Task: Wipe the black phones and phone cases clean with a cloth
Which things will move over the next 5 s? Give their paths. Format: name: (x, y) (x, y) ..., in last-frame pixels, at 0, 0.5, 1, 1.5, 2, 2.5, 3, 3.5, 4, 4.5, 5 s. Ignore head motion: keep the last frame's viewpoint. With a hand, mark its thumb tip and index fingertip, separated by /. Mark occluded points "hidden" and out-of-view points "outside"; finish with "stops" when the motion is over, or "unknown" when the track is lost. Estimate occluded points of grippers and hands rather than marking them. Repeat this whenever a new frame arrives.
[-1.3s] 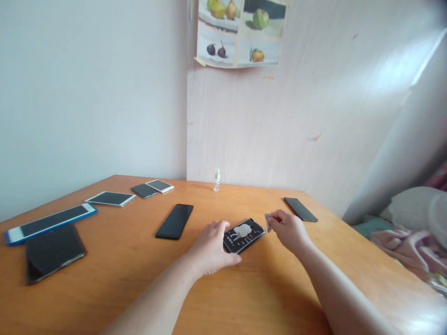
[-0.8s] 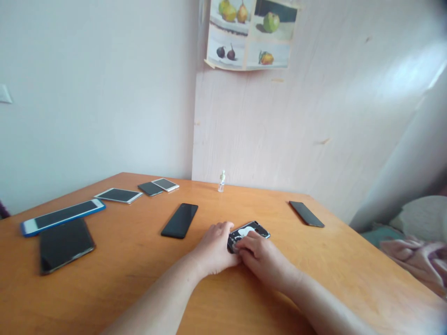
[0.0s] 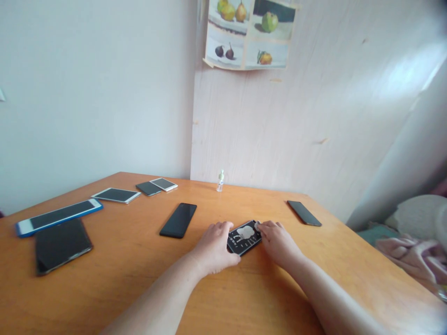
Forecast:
small white cleaning cloth: (257, 226) (248, 224) (248, 222) (248, 226) (254, 229) (248, 234) (242, 241) (235, 240) (233, 236) (231, 235) (235, 228)
left hand: (236, 259)/(236, 232) (237, 259)/(235, 228) (237, 259)/(229, 215) (238, 259)/(229, 217) (237, 257)/(231, 220) (237, 256)/(231, 221) (236, 257)/(233, 224) (237, 258)/(233, 225) (237, 257)/(233, 223) (236, 256)/(230, 220) (238, 257)/(231, 219)
right hand: (261, 234)/(253, 233) (250, 237)/(244, 226) (248, 235)/(243, 224) (249, 240)/(243, 229) (252, 244)/(247, 242) (255, 254)/(247, 249) (249, 256)/(239, 255) (243, 254)/(233, 251) (242, 249)/(231, 247) (238, 248)/(225, 240) (240, 243)/(233, 230)

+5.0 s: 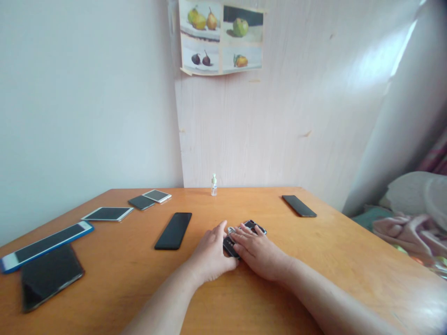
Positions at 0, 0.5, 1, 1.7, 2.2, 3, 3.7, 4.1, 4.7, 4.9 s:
small white cleaning cloth: (231, 231) (233, 230) (227, 239) (238, 227) (241, 223) (237, 238) (241, 242) (242, 245) (245, 249) (247, 238)
left hand: (236, 260)/(226, 222) (236, 261)/(226, 223) (234, 258)/(225, 223) (236, 260)/(226, 222) (235, 260)/(227, 223) (237, 260)/(227, 224) (236, 260)/(235, 235) (234, 260)/(237, 244) (234, 244)/(236, 243) (235, 237)/(236, 244)
right hand: (237, 245)/(229, 234) (239, 246)/(231, 234) (234, 252)/(222, 245) (241, 240)/(234, 230) (243, 235)/(237, 226) (242, 256)/(232, 243) (249, 257)/(241, 253) (249, 247)/(249, 255) (246, 236)/(242, 241) (248, 227)/(243, 230)

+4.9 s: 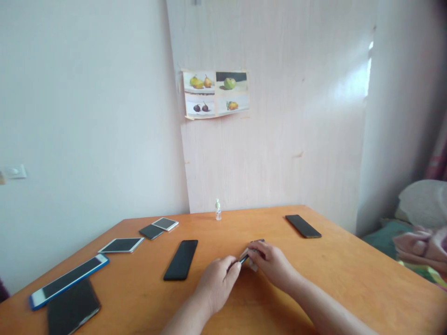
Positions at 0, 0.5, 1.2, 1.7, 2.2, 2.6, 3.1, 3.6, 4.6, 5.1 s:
black phone case with white print: (244, 255) (252, 246) (254, 244) (245, 272) outside outside outside outside outside outside
small white cleaning cloth: (251, 264) (244, 271) (241, 265) (251, 264) outside outside outside outside outside outside
left hand: (239, 263)/(241, 271) (238, 264)/(239, 272) (235, 262)/(237, 267) (233, 249)/(231, 258) (225, 303)/(216, 331) outside outside outside outside outside
right hand: (251, 252)/(247, 255) (243, 257)/(240, 262) (241, 253)/(239, 259) (250, 251)/(246, 260) (268, 331)/outside outside outside outside outside outside

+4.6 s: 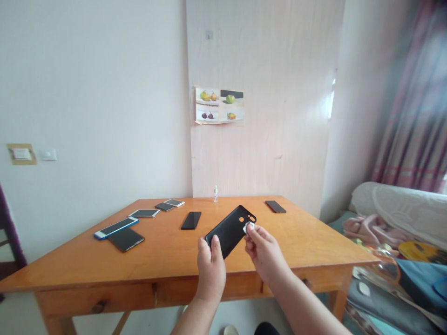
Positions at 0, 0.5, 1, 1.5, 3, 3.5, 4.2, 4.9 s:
black phone case with white print: (229, 232) (228, 233) (229, 235) (227, 239) (233, 239) (237, 243) (235, 246) (229, 243)
small white cleaning cloth: (248, 228) (250, 224) (252, 224) (252, 227) (241, 250) (237, 258) (254, 237) (237, 257)
left hand: (215, 237)/(215, 242) (216, 239)/(216, 244) (216, 241)/(216, 247) (215, 244)/(215, 248) (219, 248)/(217, 245) (226, 254)/(222, 248) (223, 256)/(220, 249) (214, 247)/(214, 250)
right hand: (249, 226)/(249, 234) (250, 227)/(251, 236) (252, 227)/(253, 234) (251, 229)/(251, 236) (241, 247)/(242, 259) (239, 253)/(238, 267) (250, 236)/(253, 247) (236, 252)/(236, 264)

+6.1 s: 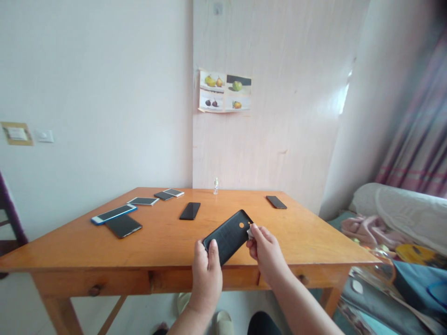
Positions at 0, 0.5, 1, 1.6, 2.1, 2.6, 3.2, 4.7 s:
black phone case with white print: (227, 237) (234, 221) (238, 227) (230, 209) stops
small white cleaning cloth: (250, 233) (240, 234) (241, 218) (242, 204) (235, 203) stops
left hand: (214, 242)/(214, 244) (223, 238)/(218, 235) (234, 219)/(241, 206) (223, 209)/(223, 212) stops
right hand: (251, 228)/(250, 241) (238, 230)/(240, 242) (240, 219)/(239, 223) (242, 202)/(241, 202) (235, 203)/(237, 209) stops

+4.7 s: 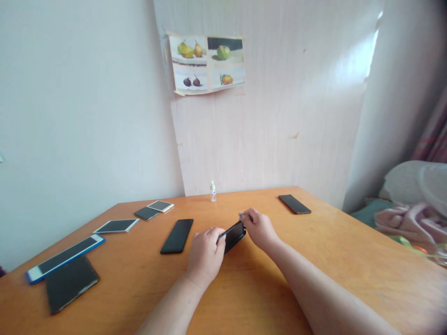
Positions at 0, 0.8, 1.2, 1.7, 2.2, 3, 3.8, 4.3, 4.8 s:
black phone case with white print: (233, 236) (236, 238) (234, 242) (234, 244) (234, 246) (240, 238) (233, 237) (225, 230) (241, 251)
small white cleaning cloth: (243, 217) (246, 216) (234, 225) (230, 230) (230, 230) (255, 215) (247, 222) (243, 224) (247, 219)
left hand: (222, 238)/(227, 238) (227, 241)/(224, 247) (229, 242)/(225, 252) (228, 243)/(225, 252) (229, 242)/(226, 251) (227, 241)/(225, 249) (220, 231)/(218, 239) (223, 231)/(223, 235) (234, 248)/(236, 245)
right hand: (241, 218)/(241, 225) (245, 215)/(248, 224) (235, 224)/(239, 234) (232, 228)/(236, 237) (234, 227)/(237, 236) (252, 214)/(255, 225) (246, 225)/(245, 225) (241, 224)/(247, 232) (243, 219)/(247, 227)

